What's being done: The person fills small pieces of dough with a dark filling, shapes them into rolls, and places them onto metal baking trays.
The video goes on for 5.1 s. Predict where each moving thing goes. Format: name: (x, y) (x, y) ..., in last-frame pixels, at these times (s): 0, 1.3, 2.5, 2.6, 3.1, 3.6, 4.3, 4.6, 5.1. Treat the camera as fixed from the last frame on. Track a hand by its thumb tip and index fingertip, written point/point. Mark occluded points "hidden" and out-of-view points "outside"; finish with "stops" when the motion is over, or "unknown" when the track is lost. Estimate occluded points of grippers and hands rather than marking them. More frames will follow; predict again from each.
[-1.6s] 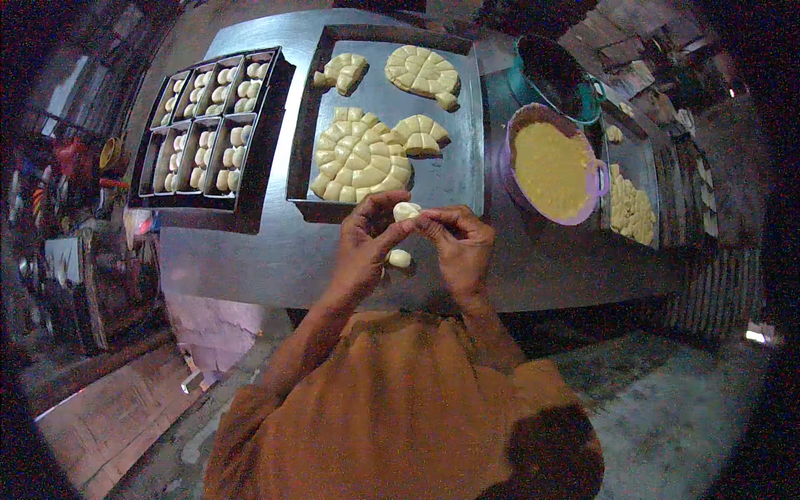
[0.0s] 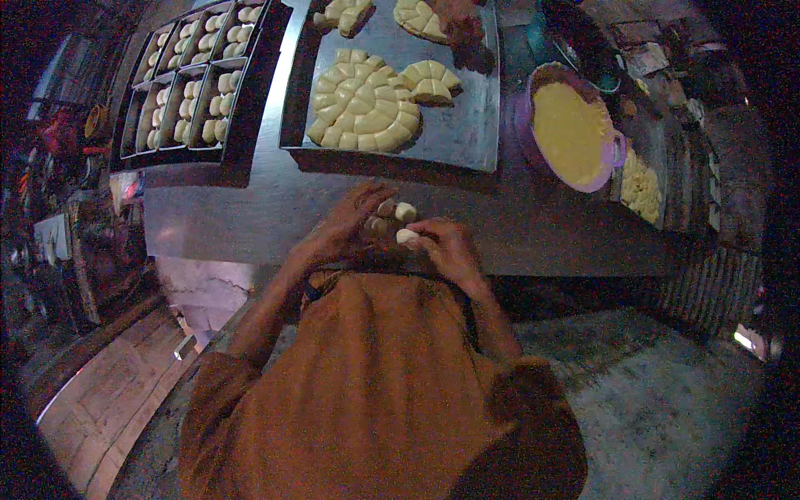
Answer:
dough piece with yellow filling: (316, 132) (296, 109) (615, 161) (601, 164) (599, 183) (548, 178) (452, 162) (453, 186) (456, 196)
left hand: (385, 237)/(396, 191) (295, 193)/(292, 185) (430, 190)/(430, 188) (422, 190)/(422, 189) (451, 204)/(450, 201) (499, 179)/(509, 183) (440, 174)/(422, 165) (428, 194)/(420, 179) (415, 175)/(425, 179)
right hand: (414, 240)/(410, 226) (302, 117)/(303, 114) (609, 179)/(604, 159) (599, 180)/(589, 165) (589, 190)/(580, 181) (532, 198)/(520, 154) (459, 204)/(451, 177) (453, 210)/(444, 184) (462, 203)/(462, 192)

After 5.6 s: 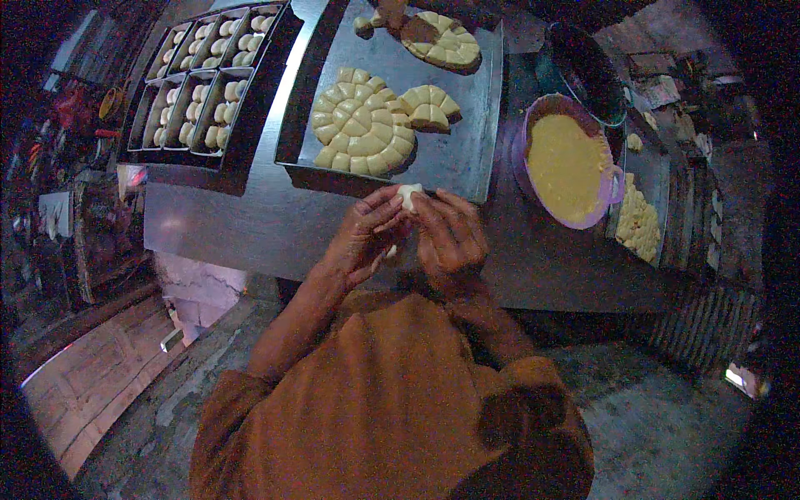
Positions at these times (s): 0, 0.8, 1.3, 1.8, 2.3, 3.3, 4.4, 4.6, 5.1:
dough piece with yellow filling: (410, 196) (412, 198) (413, 209) (419, 216) (417, 233) stops
dough piece with dark filling: (324, 157) (324, 157) (324, 157) (324, 157) (324, 157) (324, 157) (303, 144) (312, 105) (489, 101)
left hand: (395, 198)/(405, 192) (408, 193)/(410, 185) (415, 206)/(417, 199) (415, 215)/(419, 217) (413, 223)/(411, 211) (320, 194)/(320, 178) (268, 206)/(266, 198) (265, 206)/(264, 198) (477, 246)/(473, 230)
right hand: (417, 216)/(421, 193) (424, 209)/(425, 195) (435, 220)/(420, 210) (426, 216)/(420, 197) (423, 224)/(423, 222) (412, 251)/(415, 236) (300, 155)/(304, 147) (311, 105)/(306, 98) (425, 254)/(421, 233)

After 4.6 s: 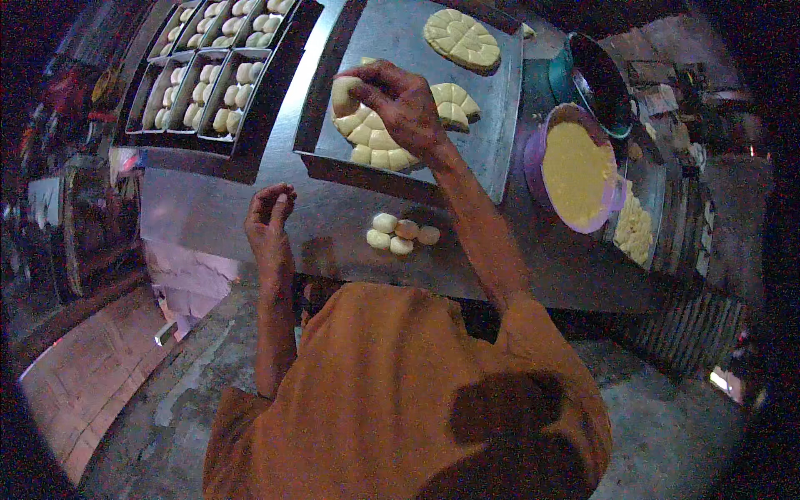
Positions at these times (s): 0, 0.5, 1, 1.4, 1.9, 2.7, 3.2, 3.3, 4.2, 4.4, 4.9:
dough piece with dark filling: (346, 95) (520, 110) (612, 140) (570, 99) (581, 109) (535, 198) (467, 191) (456, 199) (425, 199) (420, 191) (431, 194)
left hand: (281, 197)/(280, 188) (510, 249)/(506, 234) (484, 193)/(485, 190) (353, 199)/(353, 199) (390, 184)/(389, 185) (522, 209)/(521, 203) (474, 202)/(463, 181) (464, 214)/(455, 189) (405, 183)/(415, 181) (405, 190)/(410, 175) (423, 188)/(426, 179)
right hand: (344, 95)/(338, 87) (447, 252)/(443, 231) (615, 156)/(618, 135) (569, 100)/(557, 96) (585, 110)/(571, 100) (547, 215)/(547, 167) (473, 221)/(475, 203) (468, 231)/(468, 211) (425, 220)/(435, 188) (423, 208)/(436, 187) (437, 214)/(443, 197)

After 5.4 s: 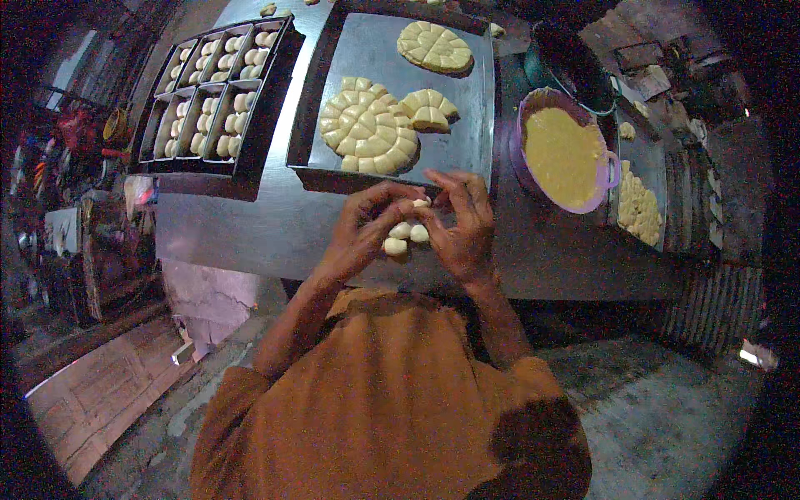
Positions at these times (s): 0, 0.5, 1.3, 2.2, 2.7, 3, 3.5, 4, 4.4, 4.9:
small round dough roll: (395, 246) (395, 246) (395, 246) (374, 245) hidden hidden hidden hidden hidden hidden
dough piece with yellow filling: (420, 234) (420, 234) (420, 234) (392, 229) hidden hidden hidden hidden hidden hidden
dough piece with dark filling: (421, 203) (424, 220) (413, 250) (388, 248) hidden hidden hidden hidden hidden hidden
cluster of round dough rolls: (399, 232) (399, 232) (399, 232) (383, 238) (407, 250) (395, 237) (160, 136) (164, 134) (160, 127) (166, 125)
left hand: (415, 203)/(418, 198) (427, 215)/(423, 202) (375, 244)/(374, 207) (368, 252)/(369, 225) (389, 251)/(393, 232) (395, 254)/(401, 233) (169, 143)/(160, 139) (172, 145)/(161, 145) (167, 142)/(156, 141) (170, 140)/(158, 129)
right hand: (423, 200)/(426, 183) (437, 217)/(434, 213) (420, 260)/(418, 250) (391, 264)/(396, 219) (413, 263)/(410, 229) (400, 254)/(395, 224) (180, 127)/(168, 125) (180, 120)/(163, 130) (173, 113)/(161, 116) (178, 108)/(167, 116)

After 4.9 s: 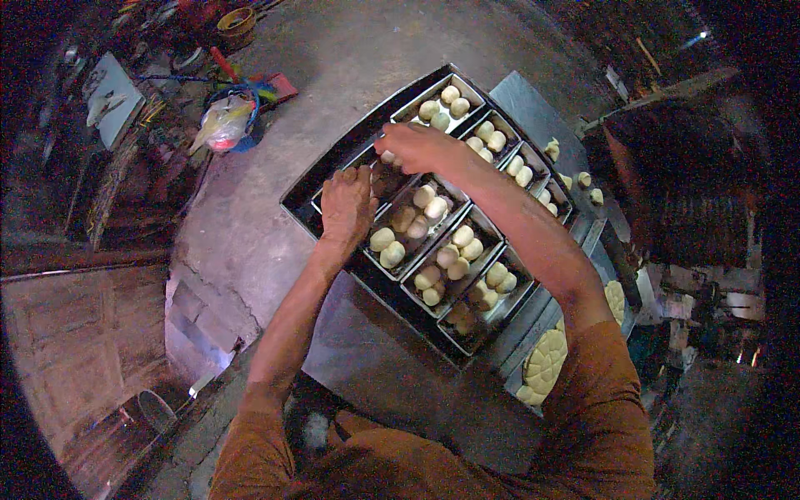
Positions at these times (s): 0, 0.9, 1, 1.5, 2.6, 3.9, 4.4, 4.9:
pair of joined dough chunks: hidden (564, 315) (564, 315) hidden (470, 421) (532, 427) (506, 420) (506, 420)
small square dough chunk: hidden hidden hidden hidden hidden (463, 413) (449, 411) (457, 395)
left hand: (372, 200)/(367, 169) (455, 390)/(448, 391) (466, 402)/(458, 402) (494, 412)/(485, 411) (474, 410)/(466, 392) (461, 414)/(459, 403) (447, 419)/(456, 402) (449, 398)/(459, 381)
right hand: (406, 164)/(379, 154) (500, 400)/(499, 392) (517, 400)/(517, 391) (561, 343)/(566, 333) (480, 424)/(486, 410) (534, 433)/(542, 420) (452, 420)/(458, 405) (508, 401)/(516, 386)

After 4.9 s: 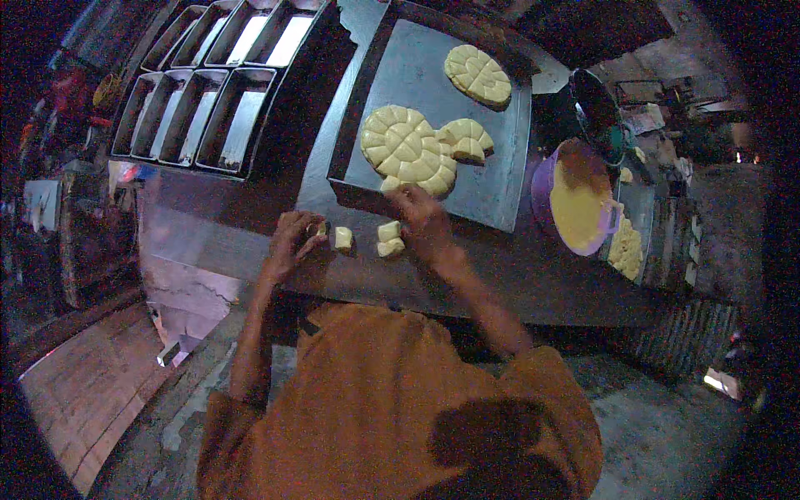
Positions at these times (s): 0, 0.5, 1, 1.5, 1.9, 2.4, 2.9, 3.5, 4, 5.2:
soft pale dough piece: (390, 185) (396, 179) (414, 165) (379, 217) (390, 235) (382, 272) (378, 254) (410, 259) (461, 263) (576, 230)
torn dough lump: hidden hidden (436, 165) (397, 222) (485, 236) (525, 279) (434, 232) stops
left hand: (319, 241)/(317, 217) (285, 234)/(283, 223) (358, 223)/(355, 210) (388, 212)/(393, 209) (378, 219)/(387, 223) (379, 243)/(398, 257) (336, 228)/(371, 228) (404, 234)/(413, 220) (483, 263)/(468, 224) (461, 260)/(459, 256)
right hand: (397, 220)/(386, 193) (403, 186)/(396, 180) (425, 169)/(424, 157) (404, 236)/(407, 207) (482, 254)/(494, 242) (529, 291)/(542, 286) (384, 262)/(389, 243) (421, 268)/(422, 245) (470, 269)/(470, 255) (582, 237)/(579, 235)

